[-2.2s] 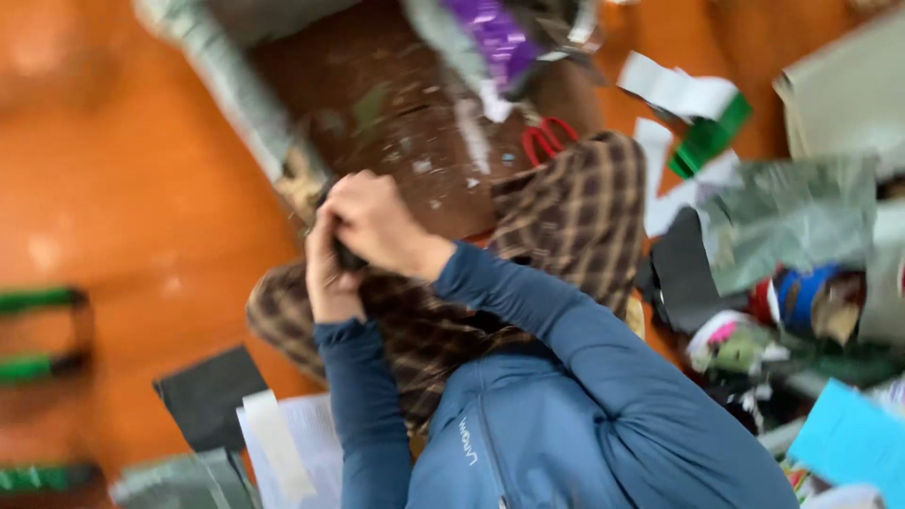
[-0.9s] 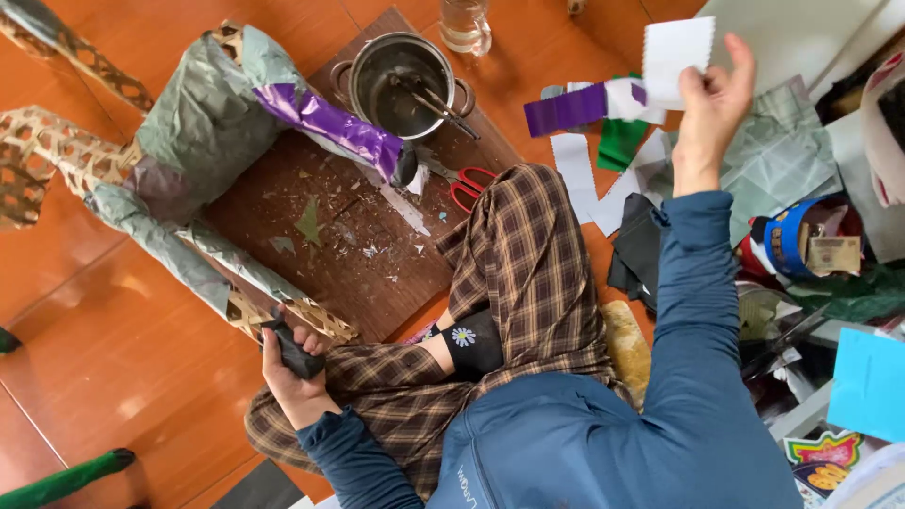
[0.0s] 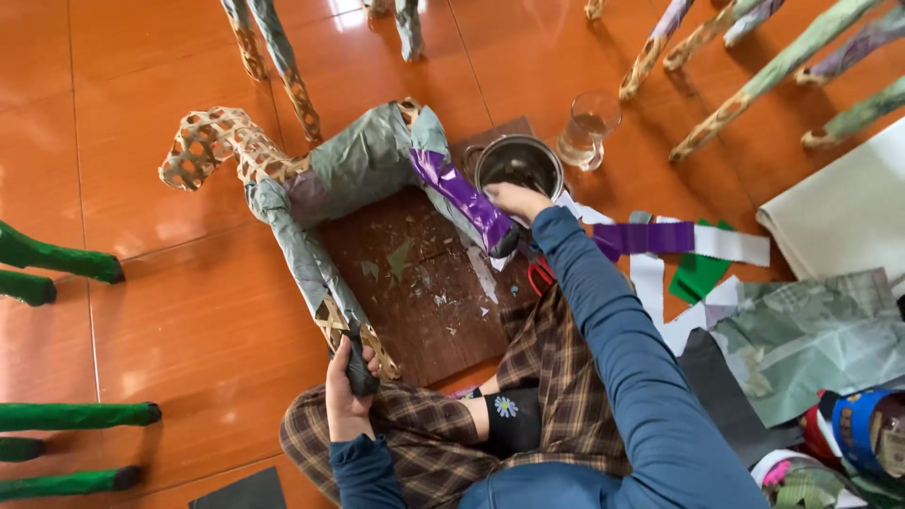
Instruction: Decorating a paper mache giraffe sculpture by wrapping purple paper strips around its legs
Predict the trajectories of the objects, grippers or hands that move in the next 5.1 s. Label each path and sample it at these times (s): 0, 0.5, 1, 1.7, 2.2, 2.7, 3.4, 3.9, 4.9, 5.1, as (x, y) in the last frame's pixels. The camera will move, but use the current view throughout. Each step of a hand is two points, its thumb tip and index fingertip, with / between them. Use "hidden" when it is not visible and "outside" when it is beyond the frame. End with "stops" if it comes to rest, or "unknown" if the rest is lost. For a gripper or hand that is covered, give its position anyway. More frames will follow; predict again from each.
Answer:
paper mache giraffe with purple legs: (353, 170) (351, 180) (355, 182) (350, 201) (357, 229) (357, 229) (356, 220) (343, 203) (350, 203) (348, 212)
purple paper strip with white back: (566, 209) (495, 256) (405, 337) (396, 343) (389, 343) (393, 341) (396, 339) (397, 350) (298, 287) (360, 297)
left hand: (336, 336)/(355, 339) (354, 340)/(366, 335) (360, 346)/(376, 345) (353, 358)/(354, 357) (357, 367)/(361, 366) (370, 373)/(368, 370) (397, 343)/(366, 343) (377, 350)/(369, 337) (335, 275)/(316, 244) (393, 305)/(334, 283)
right hand: (488, 200)/(482, 195) (465, 273)/(450, 274) (366, 368)/(349, 358) (422, 366)/(419, 389) (415, 330)/(424, 339) (413, 338)/(427, 342) (414, 337)/(425, 344) (360, 356)/(371, 316) (372, 360)/(359, 323) (379, 321)/(388, 315)

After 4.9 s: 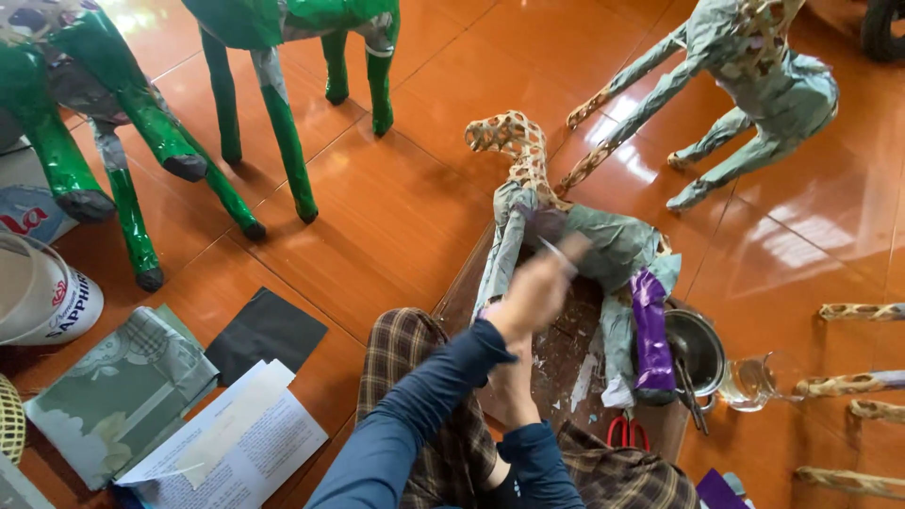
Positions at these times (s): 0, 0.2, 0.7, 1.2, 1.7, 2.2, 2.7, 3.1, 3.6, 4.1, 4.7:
paper mache giraffe with purple legs: (594, 243) (575, 243) (574, 232) (588, 254) (599, 245) (601, 258) (594, 259) (595, 259) (618, 259) (627, 257) (606, 255)
purple paper strip with white back: (554, 254) (573, 306) (546, 322) (483, 328) (486, 281) (544, 311) (507, 309) (497, 299) (517, 321) (522, 322) (508, 320)
glue brush stick: (689, 393) (689, 393) (689, 393) (689, 393) (689, 393) (689, 393) (689, 393) (689, 393) (689, 393) (696, 393) (644, 334)
left hand: (556, 270)/(574, 243) (552, 328)/(549, 274) (507, 329)/(481, 303) (512, 348)/(492, 314) (506, 287)/(478, 250) (523, 309)/(499, 270) (518, 323)/(496, 291) (529, 312)/(495, 281) (509, 296)/(501, 257) (523, 299)/(520, 275) (497, 291)/(507, 282)
right hand: (482, 334)/(506, 306) (509, 320)/(515, 324) (574, 333)/(580, 326) (507, 313)/(497, 323) (505, 302)/(507, 303) (530, 316)/(523, 336) (526, 311)/(522, 304) (507, 288)/(507, 285) (660, 357)/(662, 345) (689, 420)/(700, 416) (662, 396)/(657, 373)

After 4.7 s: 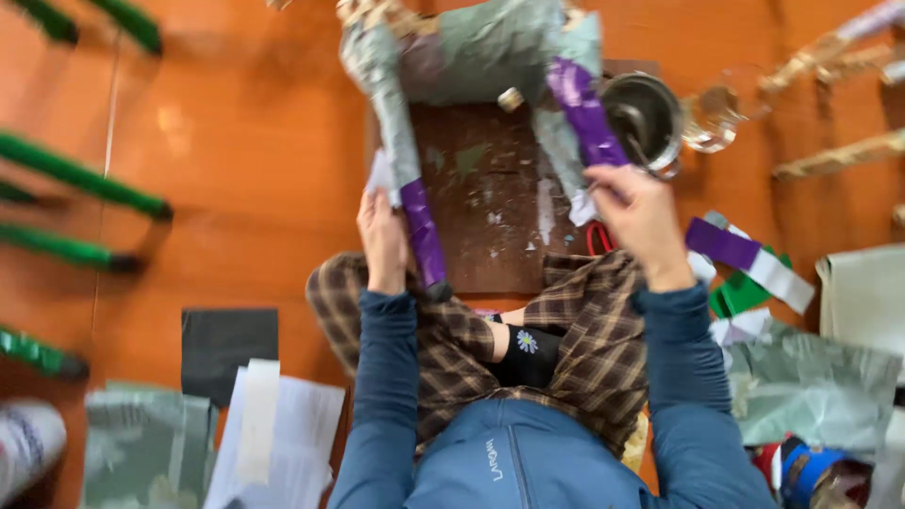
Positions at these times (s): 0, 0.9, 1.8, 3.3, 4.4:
paper mache giraffe with purple legs: (474, 59) (463, 66) (485, 71) (480, 77) (525, 35)
purple paper strip with white back: (413, 209) (402, 209) (431, 229) (421, 207) (446, 194)
glue brush stick: (552, 139) (433, 227) (649, 159) stops
left hand: (381, 189)/(386, 170) (346, 203)/(375, 172) (358, 202)/(392, 159) (428, 202)/(394, 182) (392, 169)/(362, 148)
right hand: (596, 195)/(581, 176) (485, 247)/(461, 229) (395, 184)/(427, 183) (418, 172)/(428, 187) (688, 254)/(685, 243)

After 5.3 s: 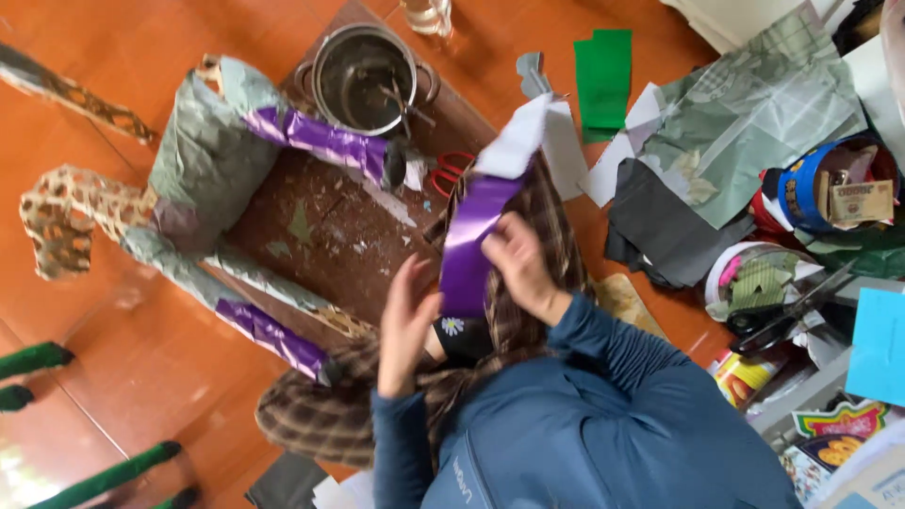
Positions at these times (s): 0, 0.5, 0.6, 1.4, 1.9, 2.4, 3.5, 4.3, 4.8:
long purple paper strip with white back: (484, 212) (482, 267) (493, 248) (546, 322) (515, 339) (505, 343) (491, 331) stops
purple paper strip with white back: (611, 170) (611, 170) (611, 170) (611, 170) (596, 192) (515, 222) (401, 338) (395, 327) (368, 330)
left hand: (440, 299)/(414, 258) (450, 390)/(445, 344) (428, 385)/(413, 336) (415, 388)/(419, 361) (397, 359)/(389, 331) (419, 333)/(422, 310) (460, 319)/(435, 279) (454, 316)/(437, 282) (393, 305)/(378, 288)
right hand: (473, 236)/(473, 229) (530, 184)/(535, 165) (560, 166)/(577, 144) (720, 232)/(719, 225) (591, 205)/(591, 207) (544, 232)/(543, 234) (472, 291)/(458, 279) (469, 273)/(482, 258) (495, 263)/(485, 255)

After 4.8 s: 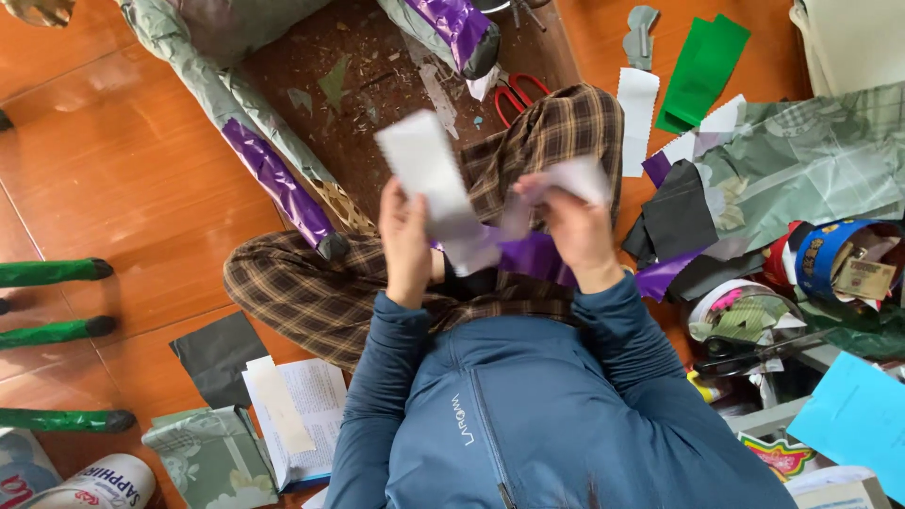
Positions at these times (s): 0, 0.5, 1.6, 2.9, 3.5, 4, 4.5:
purple paper strip with white back: (460, 212) (515, 214) (455, 197) (430, 196) outside outside (290, 133)
left hand: (418, 195)/(406, 169) (395, 194)/(403, 195) (408, 213)/(407, 199) (461, 207)/(472, 216) (467, 215)/(474, 188) (296, 241)/(316, 221) (228, 173)/(244, 153)
right hand: (554, 189)/(547, 177) (677, 166)/(655, 174) (458, 234)/(466, 217) (475, 196)/(437, 169) outside outside (309, 131)/(267, 140)

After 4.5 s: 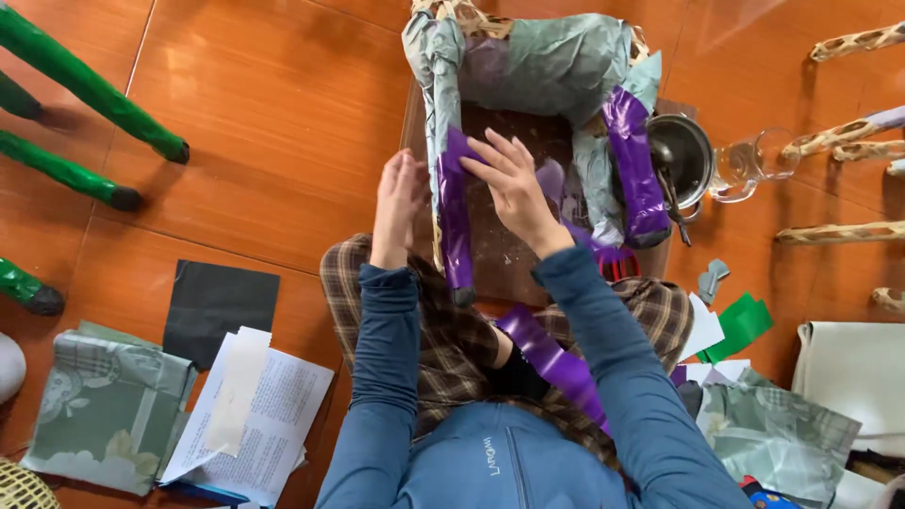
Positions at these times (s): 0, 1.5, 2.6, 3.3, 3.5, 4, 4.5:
purple paper strip with white back: (488, 167) (404, 142) (509, 150) (396, 86) (484, 53) (509, 124) (498, 123)
left hand: (406, 156)/(408, 150) (421, 140)/(370, 107) (467, 166)/(429, 133) (434, 91)/(405, 42) (484, 120)/(458, 62) (475, 149)/(432, 116) (464, 151)/(432, 120)
right hand: (487, 174)/(462, 159) (433, 153)/(453, 130) (517, 165)/(508, 189) (440, 148)/(465, 115) (464, 133)/(463, 142) (480, 139)/(470, 161) (471, 108)/(468, 99)

